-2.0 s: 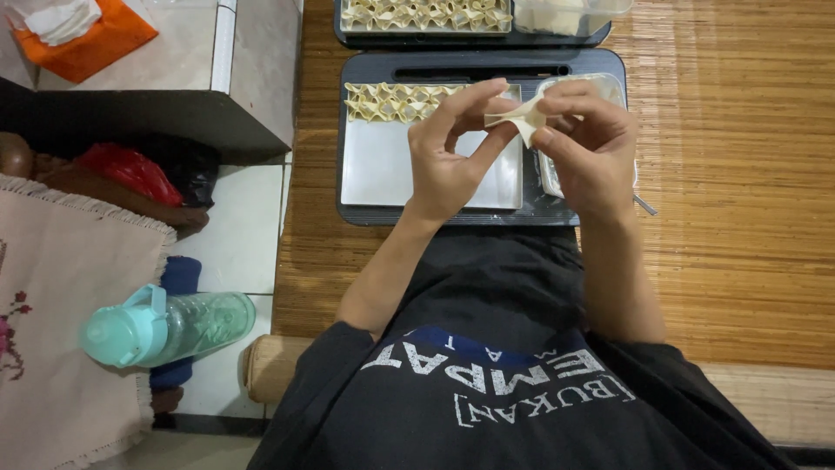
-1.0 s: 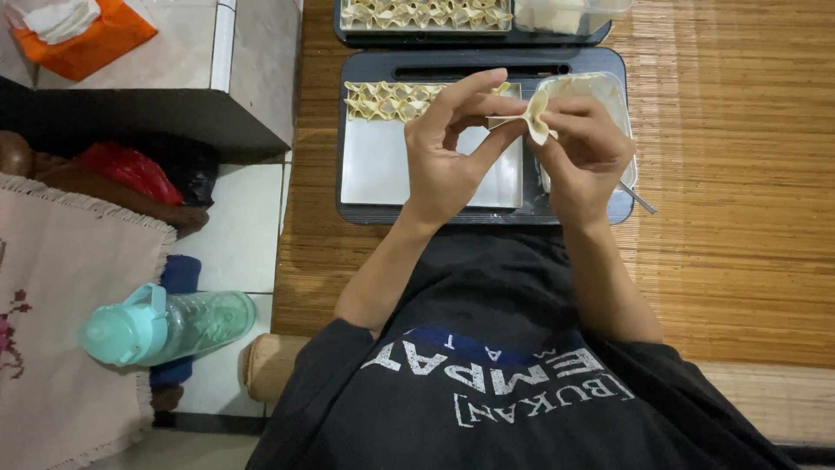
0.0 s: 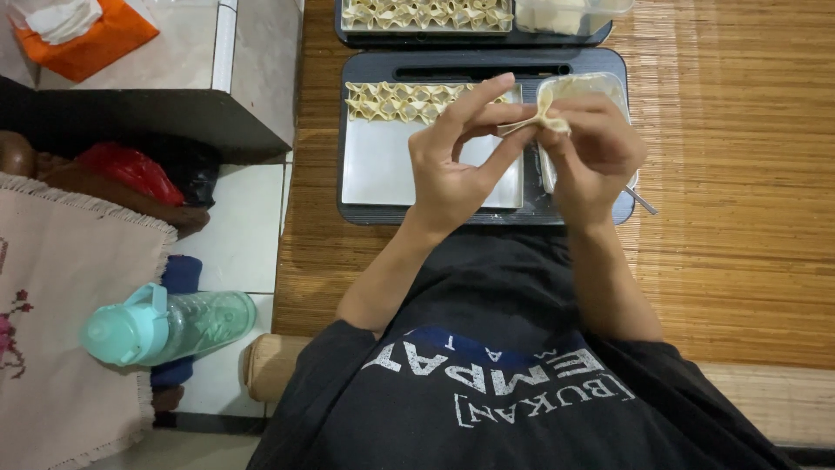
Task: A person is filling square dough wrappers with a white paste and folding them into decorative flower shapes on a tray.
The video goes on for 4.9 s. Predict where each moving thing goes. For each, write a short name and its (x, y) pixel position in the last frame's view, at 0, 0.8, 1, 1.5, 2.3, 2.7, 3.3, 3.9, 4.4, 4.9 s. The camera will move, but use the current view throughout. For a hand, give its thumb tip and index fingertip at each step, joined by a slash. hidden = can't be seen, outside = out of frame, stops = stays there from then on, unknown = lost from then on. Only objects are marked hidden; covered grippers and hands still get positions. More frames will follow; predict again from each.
pale yellow dough wrapper: (541, 119) (540, 104) (542, 97) (531, 118) (533, 135) (533, 130) (536, 123) (545, 122) (550, 124) (552, 131)
left hand: (536, 141)/(508, 83) (532, 142)/(518, 102) (532, 140)/(510, 103) (505, 120)/(532, 97) (513, 136)/(532, 124) (512, 133)/(527, 120) (510, 127)/(523, 111) (523, 131)/(533, 112) (531, 137)/(537, 119) (536, 144)/(539, 124)
right hand: (539, 133)/(547, 117) (533, 140)/(554, 108) (546, 120)/(556, 110) (548, 123)/(558, 111) (554, 137)/(563, 131) (552, 138)/(564, 118) (563, 125)/(575, 96) (555, 141)/(565, 114) (558, 135)/(562, 119) (554, 143)/(563, 127)

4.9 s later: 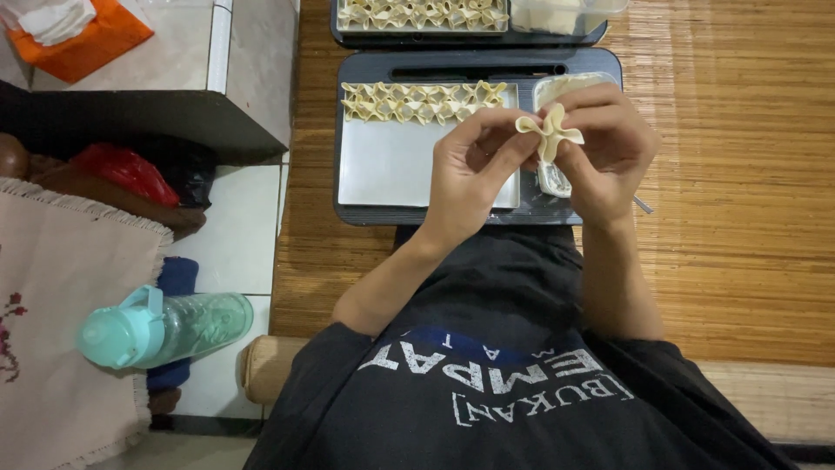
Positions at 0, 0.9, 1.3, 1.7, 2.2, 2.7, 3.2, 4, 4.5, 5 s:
pale yellow dough wrapper: (549, 132) (555, 144) (540, 123) (545, 122) (545, 135) (519, 128) (523, 142) (518, 143) (514, 131) (534, 127)
left hand: (533, 145)/(536, 125) (544, 160)/(537, 140) (536, 146)/(519, 126) (532, 147)/(493, 114) (534, 150)/(507, 120) (516, 138)/(485, 120) (520, 148)/(491, 114) (520, 146)/(494, 125) (513, 142)/(487, 124) (523, 138)/(495, 102)
right hand: (552, 144)/(560, 128) (552, 142)/(556, 130) (535, 156)/(554, 125) (549, 130)/(558, 115) (548, 141)/(553, 124) (515, 153)/(540, 129) (527, 143)/(534, 134) (521, 141)/(522, 134) (511, 144)/(528, 130) (535, 132)/(541, 122)

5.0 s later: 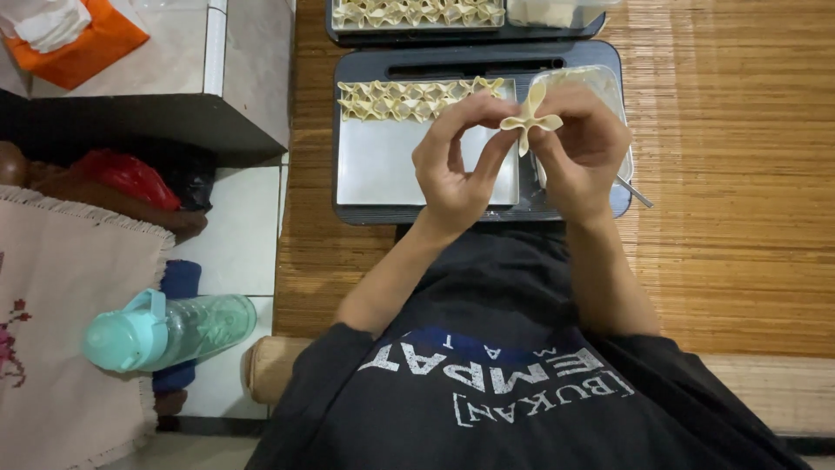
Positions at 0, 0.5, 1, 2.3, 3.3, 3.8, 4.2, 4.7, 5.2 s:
pale yellow dough wrapper: (528, 123) (527, 111) (512, 106) (535, 132) (533, 130) (525, 122) (537, 117) (537, 131) (523, 117)
left hand: (518, 135)/(488, 98) (521, 126)/(487, 89) (509, 122)/(474, 106) (528, 145)/(486, 102) (528, 145)/(495, 112) (519, 137)/(487, 114) (519, 147)/(487, 117) (531, 145)/(497, 113) (518, 135)/(488, 113)
right hand: (530, 128)/(536, 118) (532, 118)/(534, 110) (510, 140)/(544, 106) (540, 137)/(543, 119) (536, 138)/(541, 123) (531, 136)/(562, 102) (532, 130)/(547, 114) (540, 135)/(547, 123) (531, 137)/(563, 110)

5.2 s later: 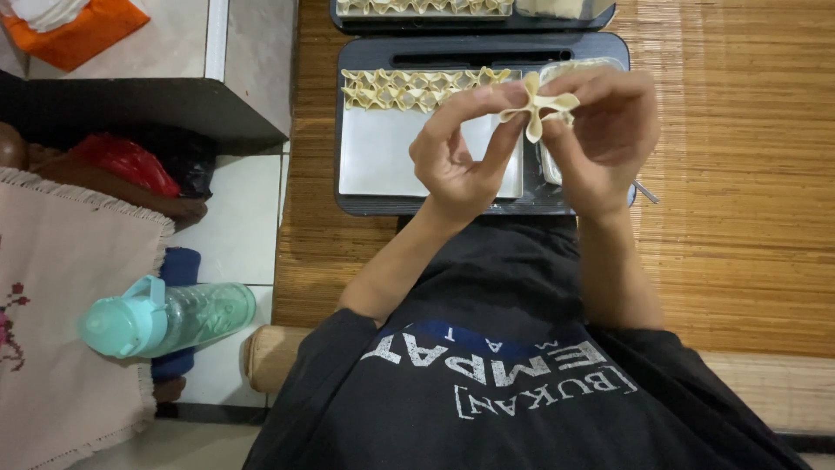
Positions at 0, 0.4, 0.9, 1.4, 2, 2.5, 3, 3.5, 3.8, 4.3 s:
pale yellow dough wrapper: (535, 106) (552, 109) (537, 119) (519, 89) (507, 113) (404, 140) (384, 150) (366, 118) (358, 110) (356, 108)
left hand: (528, 124)/(499, 100) (531, 130)/(502, 103) (532, 128)/(495, 94) (515, 108)/(476, 83) (504, 132)/(461, 87) (406, 144)/(374, 119) (387, 157)/(364, 131) (354, 155)/(341, 136) (359, 156)/(343, 135) (364, 156)/(349, 134)
right hand: (542, 127)/(577, 98) (544, 123)/(564, 106) (537, 123)/(547, 110) (515, 126)/(534, 98) (508, 121)/(515, 106) (421, 153)/(417, 124) (397, 152)/(393, 145) (374, 121)/(372, 115) (373, 116)/(366, 89) (371, 114)/(363, 91)

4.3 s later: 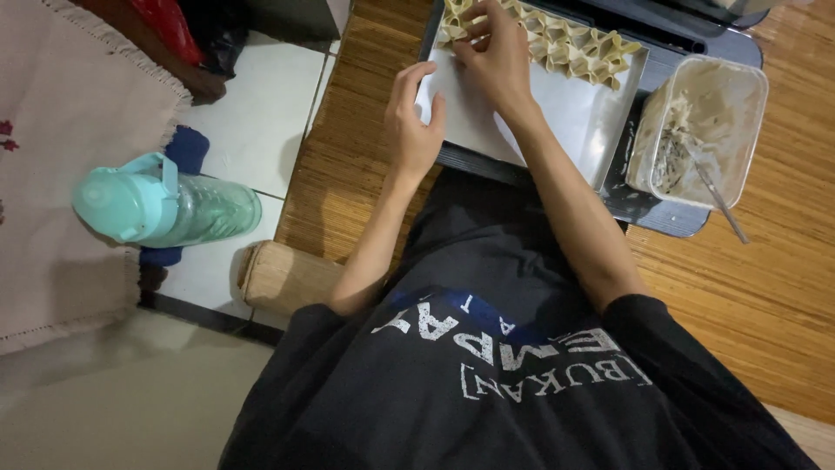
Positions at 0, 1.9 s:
left hand: (439, 96)/(435, 65) (478, 109)/(488, 85)
right hand: (461, 48)/(465, 17) outside

